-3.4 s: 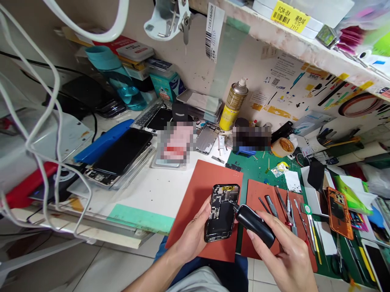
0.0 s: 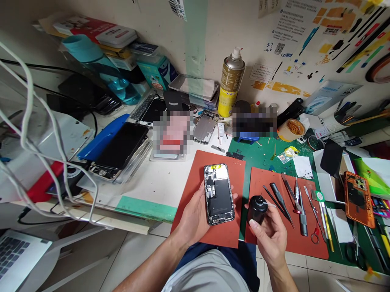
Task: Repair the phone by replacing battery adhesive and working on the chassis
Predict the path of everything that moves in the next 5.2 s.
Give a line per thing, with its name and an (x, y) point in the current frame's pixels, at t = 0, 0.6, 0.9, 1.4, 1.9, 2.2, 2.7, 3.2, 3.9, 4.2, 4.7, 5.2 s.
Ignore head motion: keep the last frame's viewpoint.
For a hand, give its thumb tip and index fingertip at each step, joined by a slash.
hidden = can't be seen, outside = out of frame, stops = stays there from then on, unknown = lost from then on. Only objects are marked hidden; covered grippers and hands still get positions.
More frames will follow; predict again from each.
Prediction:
open phone chassis: (219, 194) (219, 194) (218, 194) (218, 194) (217, 195) (216, 193) (221, 201) (224, 206) (223, 207) (222, 206) (218, 202) (215, 201)
black dispenser bottle: (257, 210) (256, 210) (255, 208) (255, 213) (251, 230) (256, 235) (265, 230) (263, 221) (261, 219) (262, 219) (280, 210) (284, 143)
black L-shaped battery: (222, 198) (222, 199) (221, 198) (221, 198) (220, 199) (219, 197) (223, 205) (226, 210) (224, 211) (224, 210) (221, 206) (219, 205)
left hand: (209, 183)/(225, 180) (208, 183)/(225, 180) (207, 183)/(220, 177) (206, 183)/(223, 180) (205, 184)/(224, 182) (203, 183)/(222, 179) (208, 192)/(228, 188) (211, 197)/(226, 191) (210, 196)/(227, 193) (210, 196)/(228, 194) (207, 190)/(229, 191) (202, 188)/(226, 189)
right hand: (251, 221)/(258, 203) (251, 222)/(259, 203) (250, 220)/(258, 201) (251, 222)/(259, 205) (244, 236)/(253, 218) (250, 241)/(258, 223) (260, 238)/(267, 222) (259, 229)/(264, 212) (262, 227)/(263, 211) (261, 226)/(263, 209) (275, 220)/(283, 197) (276, 145)/(285, 140)

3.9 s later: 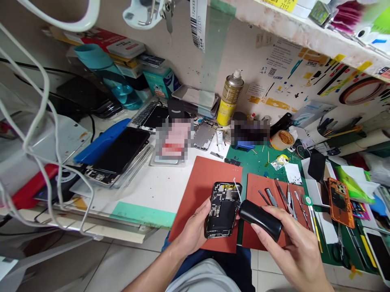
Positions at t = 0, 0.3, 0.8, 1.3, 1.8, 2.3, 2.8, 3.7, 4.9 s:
open phone chassis: (223, 210) (223, 210) (218, 206) (215, 205) (215, 205) (219, 203) (219, 200) (217, 198) (204, 198)
black dispenser bottle: (260, 219) (261, 219) (276, 212) (278, 151) (271, 151) stops
black L-shaped battery: (225, 214) (225, 214) (221, 211) (218, 209) (218, 209) (222, 207) (222, 204) (220, 202) (209, 203)
left hand: (211, 200)/(227, 197) (211, 200)/(228, 198) (208, 194)/(228, 195) (203, 192)/(226, 194) (202, 193)/(226, 194) (207, 190)/(233, 197) (209, 188)/(230, 192) (206, 185)/(226, 185) (198, 184)/(211, 183)
right hand: (261, 226)/(261, 212) (260, 226)/(262, 210) (271, 222)/(278, 201) (270, 153)/(278, 148) (273, 174)/(284, 167) (250, 216)/(247, 217) (246, 217)/(244, 219) (245, 217)/(242, 219) (310, 215)/(301, 215)

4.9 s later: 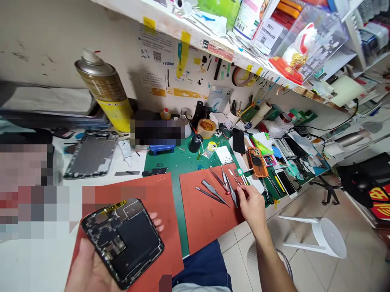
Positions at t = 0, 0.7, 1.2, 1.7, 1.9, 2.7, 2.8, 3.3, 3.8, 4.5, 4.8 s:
open phone chassis: (123, 242) (134, 243) (141, 247) (142, 247) (141, 248) (143, 246) (143, 246) (142, 246) (140, 247) (131, 249) (132, 247)
flat metal pry tool: (218, 180) (208, 200) (194, 226) (183, 231) (181, 233) (182, 234) (181, 233) (181, 235) (174, 243) (161, 249) (165, 248)
black L-shaped battery: (135, 243) (142, 244) (146, 250) (147, 250) (147, 251) (148, 248) (149, 248) (147, 248) (145, 249) (140, 251) (140, 249)
left hand: (99, 233)/(134, 214) (113, 233)/(146, 212) (107, 231)/(148, 209) (109, 232)/(138, 207) (109, 232)/(137, 206) (115, 229)/(145, 208) (115, 229)/(147, 208) (116, 229)/(154, 214) (113, 231)/(149, 211) (104, 235)/(145, 216) (101, 237)/(147, 218)
right hand: (241, 187)/(237, 190) (228, 189)/(228, 189) (187, 228)/(182, 224) (178, 231)/(169, 229) (176, 234)/(165, 232) (178, 236)/(167, 232) (177, 236)/(166, 232) (176, 238)/(166, 233) (171, 243)/(159, 238) (158, 263)/(152, 246) (166, 253)/(157, 240)

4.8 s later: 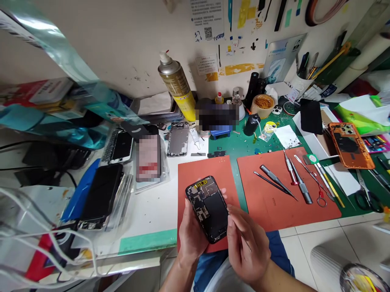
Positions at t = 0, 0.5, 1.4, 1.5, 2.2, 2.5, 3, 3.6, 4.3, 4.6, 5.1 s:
open phone chassis: (208, 209) (210, 211) (210, 212) (210, 212) (210, 213) (210, 212) (210, 212) (210, 213) (206, 207) (203, 211) (204, 217)
flat metal pry tool: (234, 221) (247, 224) (250, 222) (250, 221) (251, 214) (251, 212) (251, 210) (247, 204) (247, 202) (247, 210) (250, 215)
black L-shaped battery: (214, 213) (216, 214) (215, 217) (215, 217) (215, 217) (215, 217) (215, 217) (214, 218) (214, 215) (210, 218) (213, 224)
left hand: (190, 197)/(215, 190) (188, 199)/(206, 188) (188, 198)/(208, 187) (188, 198)/(207, 187) (189, 196)/(213, 191) (189, 197)/(203, 186) (190, 196)/(207, 187) (191, 194)/(217, 194) (187, 196)/(197, 182) (180, 208)/(185, 189) (221, 226)/(204, 226)
right hand: (234, 224)/(227, 212) (240, 222)/(231, 213) (243, 222)/(233, 216) (242, 222)/(233, 216) (244, 215)/(234, 213) (244, 212)/(233, 210) (245, 209)/(235, 211) (245, 202)/(239, 207) (246, 202)/(240, 206) (244, 210)/(237, 214) (247, 216)/(239, 221)

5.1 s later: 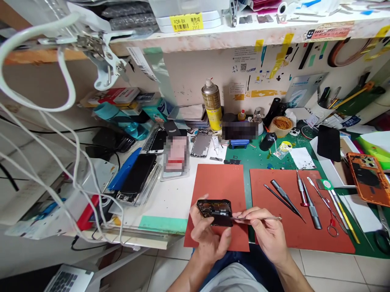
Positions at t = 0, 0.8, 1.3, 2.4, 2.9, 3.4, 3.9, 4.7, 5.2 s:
open phone chassis: (215, 212) (216, 212) (216, 215) (219, 219) stops
flat metal pry tool: (257, 218) (277, 228) (259, 199) stops
black L-shaped battery: (222, 219) (225, 220) (226, 223) (222, 228) (220, 229) (220, 232) (222, 227) (224, 218) (254, 205)
left hand: (228, 224)/(214, 218) (224, 222)/(224, 215) (220, 227)/(225, 218) (194, 202)/(238, 201) (203, 196)/(241, 197) (213, 182)/(239, 183) stops
right hand: (253, 219)/(246, 222) (265, 223)/(257, 221) (245, 228)/(237, 220) (233, 229)/(230, 225) (234, 228)/(227, 229) (232, 224)/(230, 224) (231, 217)/(231, 214) (237, 211)/(236, 208) (269, 201)/(279, 195)

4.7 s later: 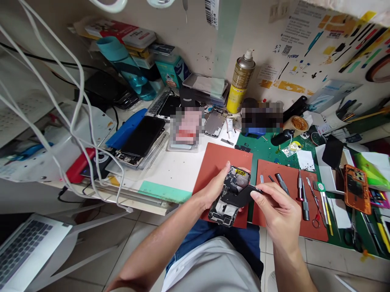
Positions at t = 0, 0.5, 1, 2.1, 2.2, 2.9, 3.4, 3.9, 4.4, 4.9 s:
open phone chassis: (229, 196) (229, 197) (216, 179) (220, 179) stops
black L-shaped battery: (238, 196) (278, 189) (281, 210) (259, 216) (257, 218) (258, 225) (257, 222) (256, 226) (262, 220) (262, 215)
left hand: (231, 161)/(249, 171) (229, 161)/(248, 171) (214, 147)/(219, 153) (261, 215)/(250, 214) (259, 216)/(248, 215) (257, 226)/(252, 228) (257, 222)/(246, 221) (258, 221)/(244, 224) (261, 210)/(254, 214) (256, 195)/(261, 209)
right hand: (253, 192)/(253, 190) (298, 188)/(308, 184) (299, 210)/(306, 203) (266, 224)/(266, 210) (265, 221)/(264, 221) (270, 230)/(266, 234) (267, 225)/(264, 227) (276, 218)/(264, 219) (278, 206)/(268, 214) (271, 248)/(261, 239)

